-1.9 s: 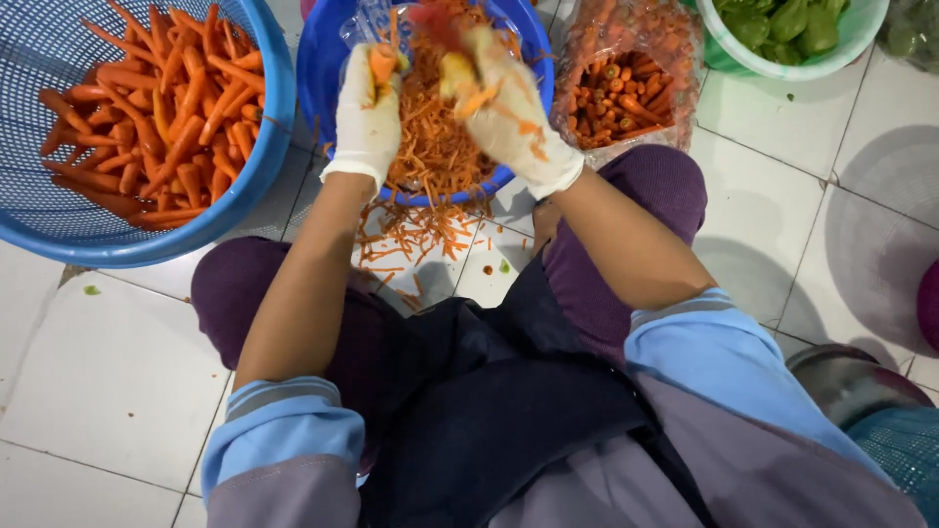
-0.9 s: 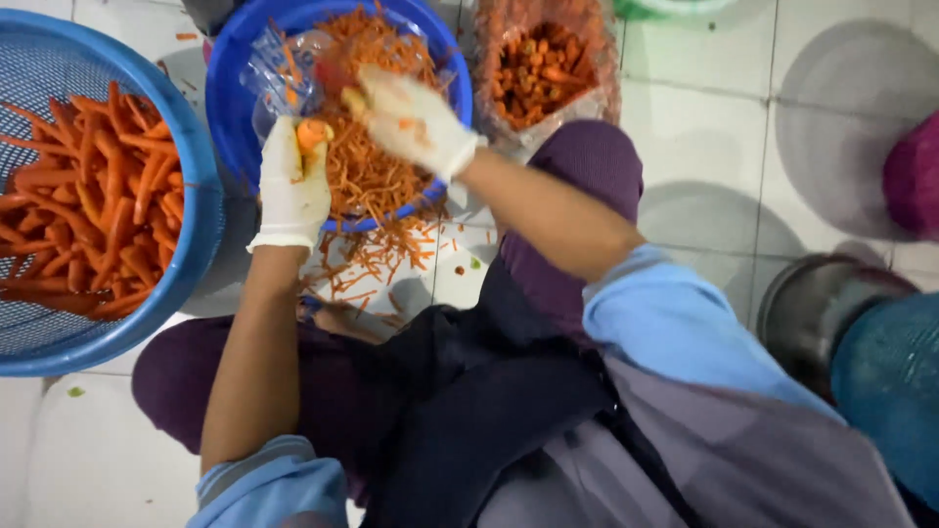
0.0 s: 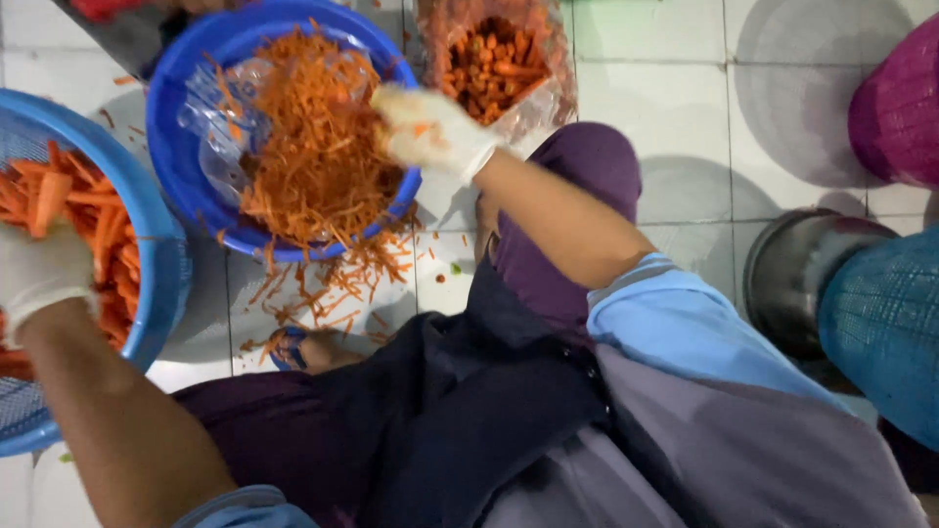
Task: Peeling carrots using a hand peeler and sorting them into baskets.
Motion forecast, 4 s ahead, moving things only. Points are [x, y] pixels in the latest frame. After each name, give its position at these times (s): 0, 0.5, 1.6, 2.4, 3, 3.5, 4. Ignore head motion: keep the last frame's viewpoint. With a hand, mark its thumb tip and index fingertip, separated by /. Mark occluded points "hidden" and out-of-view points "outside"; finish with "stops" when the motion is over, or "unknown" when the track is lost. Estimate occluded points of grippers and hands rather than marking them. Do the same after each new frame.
red hand peeler: [359, 107] hidden hidden [246, 83] [217, 77] [174, 198] [203, 107]
long slender carrot: hidden hidden hidden [277, 241] [88, 153] [159, 114] [215, 147]
left hand: [46, 219]/[36, 216] [103, 312]/[71, 277] [206, 283]/[178, 245] [231, 150]/[200, 95] [5, 106]/[43, 88] [91, 83]/[103, 65] [163, 100]/[159, 58]

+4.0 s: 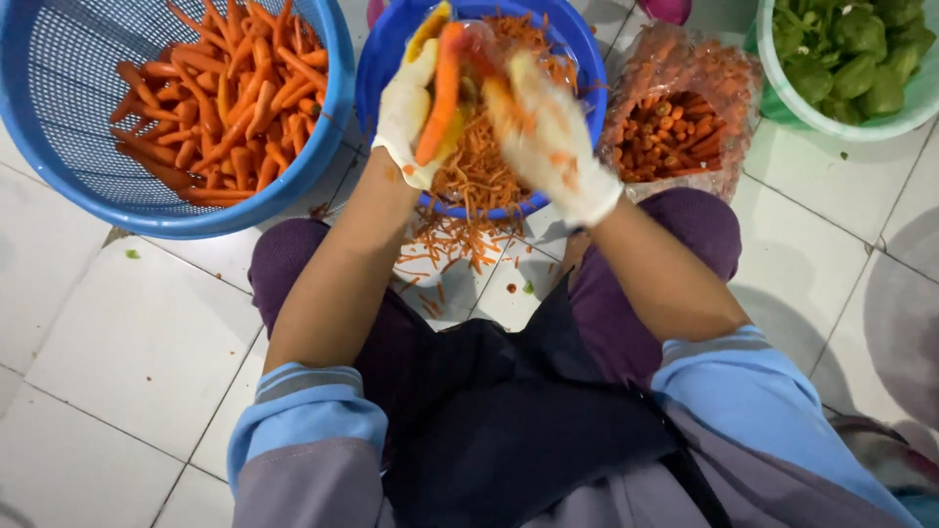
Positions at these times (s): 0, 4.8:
red hand peeler: [481, 59] [503, 22]
long slender carrot: [443, 95] [459, 78]
left hand: [431, 45]/[443, 13] [442, 103]/[451, 69]
right hand: [499, 89]/[502, 87] [536, 61]/[537, 47]

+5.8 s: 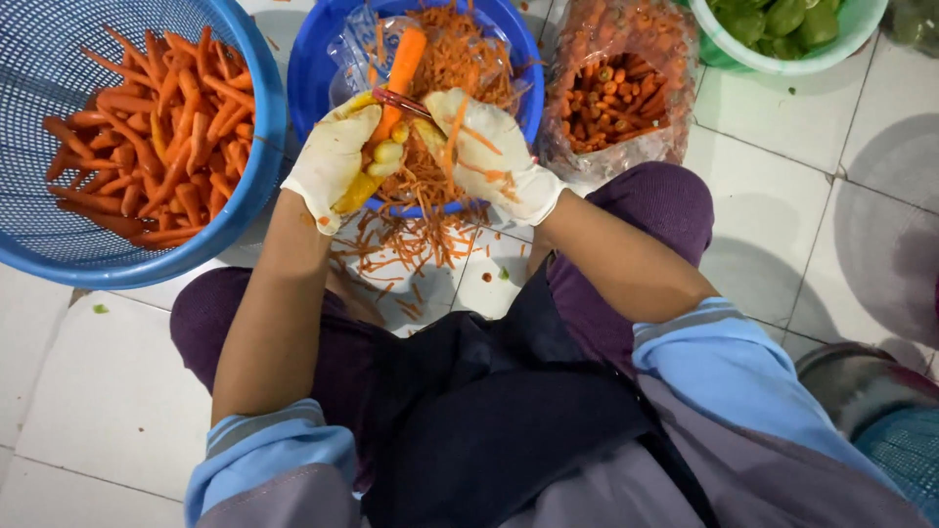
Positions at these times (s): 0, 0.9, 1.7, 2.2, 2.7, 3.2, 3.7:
red hand peeler: [409, 107] [440, 70] [407, 56] [365, 96] [392, 55] [459, 25] [386, 87]
long slender carrot: [398, 85] [346, 85] [394, 78] [369, 107] [377, 120] [392, 124] [385, 99]
left hand: [374, 109]/[394, 90] [366, 98]/[367, 82] [377, 100]/[385, 73] [363, 132]/[361, 114] [373, 148]/[371, 120] [370, 125]/[386, 106] [365, 122]/[385, 101]
right hand: [429, 108]/[438, 96] [399, 97]/[407, 93] [464, 75]/[443, 59] [417, 111]/[407, 108] [446, 64]/[455, 86] [425, 59]/[404, 70] [421, 109]/[407, 107]

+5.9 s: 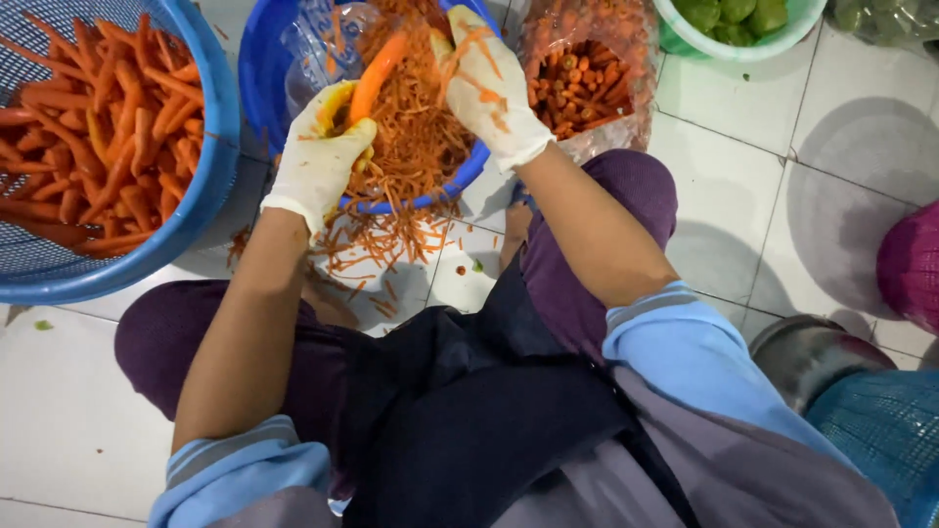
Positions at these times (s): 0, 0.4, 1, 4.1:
red hand peeler: [434, 21] [406, 38] [416, 26] [418, 19]
long slender carrot: [373, 85] [366, 108] [358, 83] [364, 113]
left hand: [367, 131]/[361, 88] [356, 141]/[345, 99] [327, 121]/[339, 77] [357, 105]/[361, 65]
right hand: [445, 42]/[445, 17] [455, 71]/[455, 63] [463, 48]/[442, 33] [427, 57]/[425, 19]

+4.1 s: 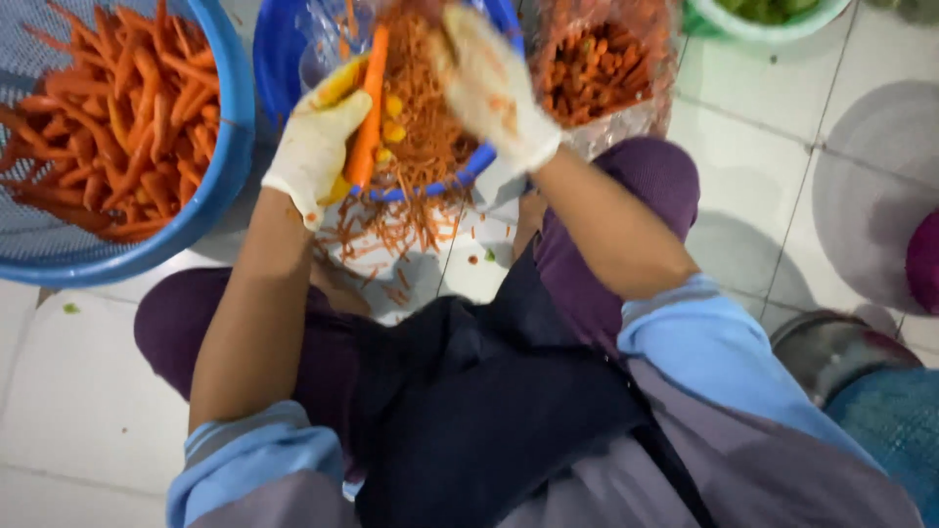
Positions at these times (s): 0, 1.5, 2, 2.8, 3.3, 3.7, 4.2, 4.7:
red hand peeler: [421, 9] [491, 38] [612, 85] [605, 162] [619, 161] [569, 118] [608, 147] [585, 133]
long slender carrot: [370, 106] [308, 108] hidden hidden hidden hidden hidden hidden
left hand: [362, 97]/[366, 57] [288, 94]/[307, 86] unknown
right hand: [431, 47]/[428, 8] [494, 53]/[496, 36] [597, 91]/[615, 67] [565, 131]/[573, 129] [579, 126]/[581, 133] [582, 132]/[583, 131] [568, 125]/[570, 120] [550, 121]/[544, 123]

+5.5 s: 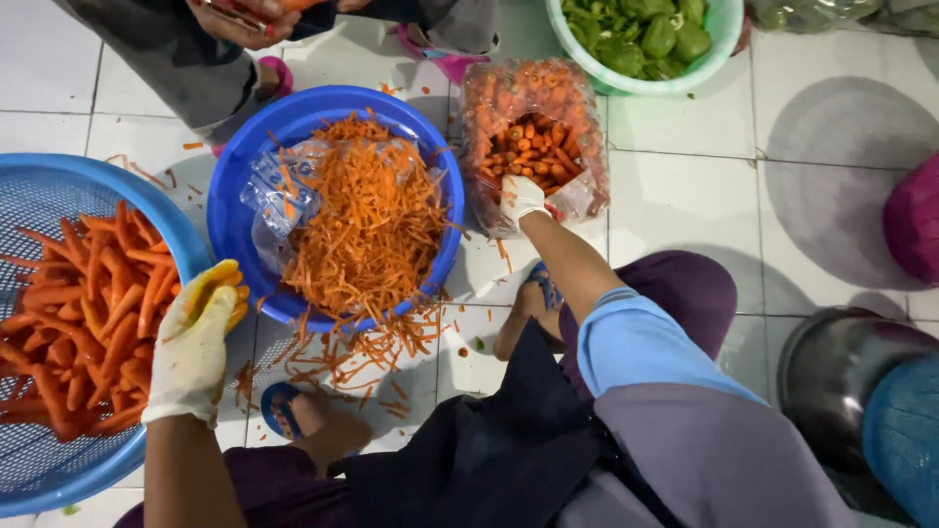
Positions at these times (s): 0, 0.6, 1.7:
red hand peeler: [494, 185] [351, 199] [249, 223]
stout tapered carrot: hidden [323, 229] [246, 256]
left hand: [227, 294]/[232, 271] [270, 241]/[304, 224] [190, 225]/[221, 198]
right hand: [508, 191]/[508, 190] [341, 243]/[365, 237] [275, 237]/[272, 228]

